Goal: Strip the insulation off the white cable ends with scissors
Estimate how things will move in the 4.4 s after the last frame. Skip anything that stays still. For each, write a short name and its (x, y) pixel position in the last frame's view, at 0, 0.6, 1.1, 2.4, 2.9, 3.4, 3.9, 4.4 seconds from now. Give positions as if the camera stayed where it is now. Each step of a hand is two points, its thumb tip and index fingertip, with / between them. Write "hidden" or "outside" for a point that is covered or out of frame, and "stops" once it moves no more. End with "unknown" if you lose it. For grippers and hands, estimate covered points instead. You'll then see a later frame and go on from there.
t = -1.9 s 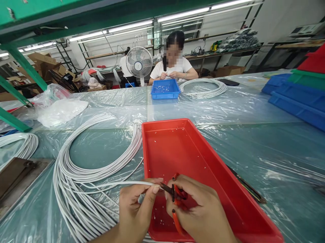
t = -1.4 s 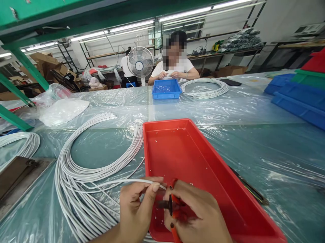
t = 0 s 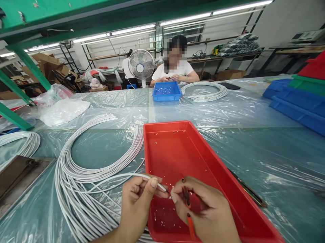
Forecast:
red-handled scissors: (188, 205) (188, 193) (189, 194) (186, 196) (185, 196) (184, 197) (186, 201) (181, 204)
single white cable: (142, 175) (145, 173) (144, 172) (142, 163) (141, 163) (141, 164) (142, 165) (142, 166)
left hand: (157, 176)/(163, 183) (158, 177)/(166, 179) (158, 175)/(168, 179) (156, 172)/(161, 189) (157, 172)/(161, 190) (157, 173)/(162, 191) (159, 174)/(161, 195) (159, 174)/(161, 194)
right hand: (175, 198)/(176, 202) (168, 190)/(170, 195) (169, 191)/(171, 196) (182, 192)/(189, 193) (183, 192)/(188, 192) (185, 190)/(188, 196) (176, 198)/(167, 200) (173, 202)/(163, 207)

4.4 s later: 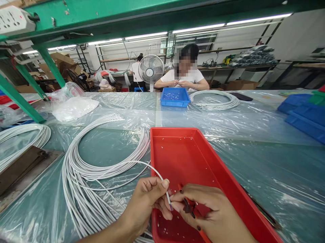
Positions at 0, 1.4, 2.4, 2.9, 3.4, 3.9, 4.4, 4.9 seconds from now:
red-handled scissors: (191, 211) (190, 210) (185, 205) (187, 204) (186, 206) (190, 214) (187, 206) (185, 207)
left hand: (169, 178)/(170, 197) (167, 176)/(170, 196) (165, 176)/(168, 191) (165, 174)/(168, 190) (165, 176)/(169, 193) (162, 176)/(166, 189) (164, 176)/(169, 192) (164, 176)/(168, 191)
right hand: (182, 208)/(172, 211) (178, 200)/(171, 205) (183, 198)/(193, 213) (187, 199)/(191, 204) (184, 202)/(193, 214) (170, 206)/(196, 223) (180, 200)/(197, 215) (180, 199)/(196, 217)

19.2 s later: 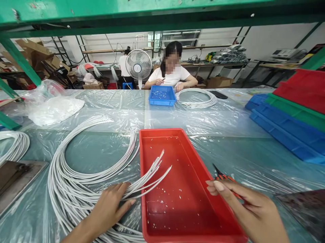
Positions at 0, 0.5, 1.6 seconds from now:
red-handled scissors: (225, 181) (224, 182) (200, 194)
left hand: (132, 199)/(134, 187) (167, 179)/(167, 170) (172, 197)/(180, 189)
right hand: (216, 187)/(210, 187) (223, 172)/(222, 174) (183, 188)/(186, 195)

